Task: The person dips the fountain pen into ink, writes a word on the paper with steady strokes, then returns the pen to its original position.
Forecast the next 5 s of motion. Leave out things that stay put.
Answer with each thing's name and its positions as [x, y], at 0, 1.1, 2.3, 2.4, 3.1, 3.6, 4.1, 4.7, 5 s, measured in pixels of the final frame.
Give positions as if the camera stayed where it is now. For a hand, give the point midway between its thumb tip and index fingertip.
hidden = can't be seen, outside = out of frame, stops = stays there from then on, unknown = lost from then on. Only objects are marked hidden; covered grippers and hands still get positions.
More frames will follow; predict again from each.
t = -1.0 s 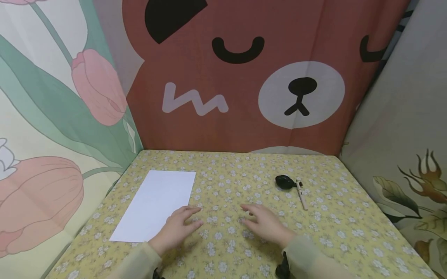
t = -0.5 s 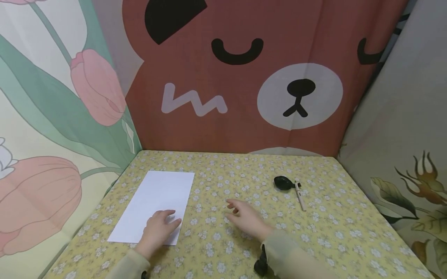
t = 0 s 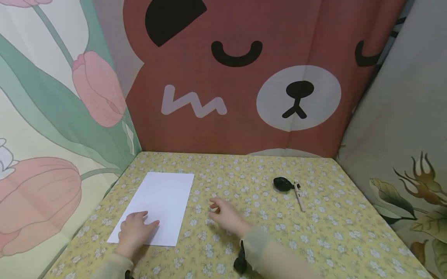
white paper sheet: [154, 206] [160, 206] [179, 221] [179, 222] [180, 221] [180, 222] [185, 210] [194, 205] [202, 203]
left hand: [153, 218] [134, 217] [156, 215] [156, 215] [156, 216] [156, 216] [158, 212] [168, 217] [175, 215]
right hand: [209, 206] [205, 206] [224, 202] [224, 203] [224, 205] [221, 199] [227, 197] [235, 199] [242, 200]

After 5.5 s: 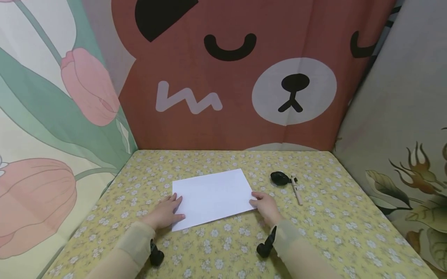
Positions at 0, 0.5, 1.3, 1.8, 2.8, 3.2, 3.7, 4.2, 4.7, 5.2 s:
white paper sheet: [212, 198] [222, 197] [230, 196] [232, 196] stops
left hand: [185, 207] [193, 204] [201, 199] unknown
right hand: [253, 198] [261, 200] [269, 206] [271, 207] [272, 210] [272, 211] [272, 212] [271, 211] [273, 209] [297, 192]

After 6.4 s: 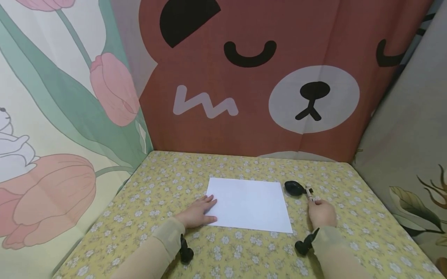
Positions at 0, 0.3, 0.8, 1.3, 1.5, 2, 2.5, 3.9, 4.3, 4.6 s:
beige fountain pen: [311, 198] [311, 199] [308, 196] [306, 194] [306, 192] [305, 189] [306, 188] [305, 188] [288, 187] [271, 187]
right hand: [315, 203] [315, 202] [309, 197] [309, 196] [309, 195] [306, 188] [305, 186] [301, 183] [282, 184] [264, 184]

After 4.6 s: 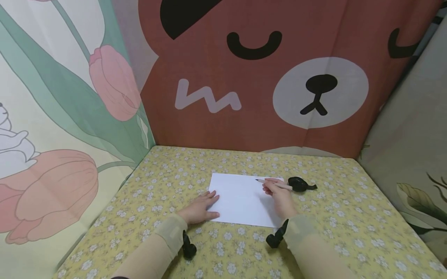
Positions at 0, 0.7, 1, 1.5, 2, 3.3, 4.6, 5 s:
beige fountain pen: [275, 184] [256, 188] [252, 190] [250, 192] [249, 193] [251, 193] [257, 194] [261, 194]
right hand: [267, 181] [247, 187] [244, 190] [242, 193] [241, 195] [244, 195] [249, 195] [253, 196]

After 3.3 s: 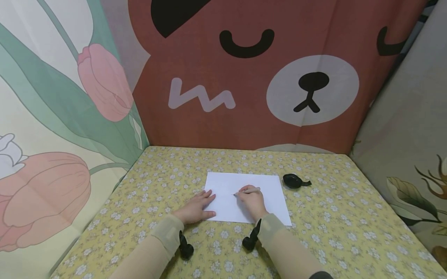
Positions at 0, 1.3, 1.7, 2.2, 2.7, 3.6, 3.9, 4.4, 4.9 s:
beige fountain pen: [247, 191] [253, 192] [257, 192] [259, 192] [261, 192] [261, 190] [257, 189] [252, 189] [252, 189]
right hand: [240, 193] [245, 193] [249, 194] [252, 194] [253, 194] [253, 190] [249, 189] [244, 189] [244, 189]

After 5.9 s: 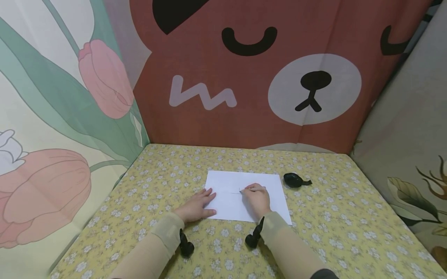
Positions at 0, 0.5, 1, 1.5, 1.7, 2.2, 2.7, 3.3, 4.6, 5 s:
beige fountain pen: [253, 190] [252, 192] [252, 193] [251, 195] [251, 196] [249, 197] [248, 199] [251, 196] [254, 194] [255, 194]
right hand: [244, 191] [245, 193] [245, 196] [244, 198] [243, 199] [242, 201] [241, 203] [243, 199] [246, 195] [246, 196]

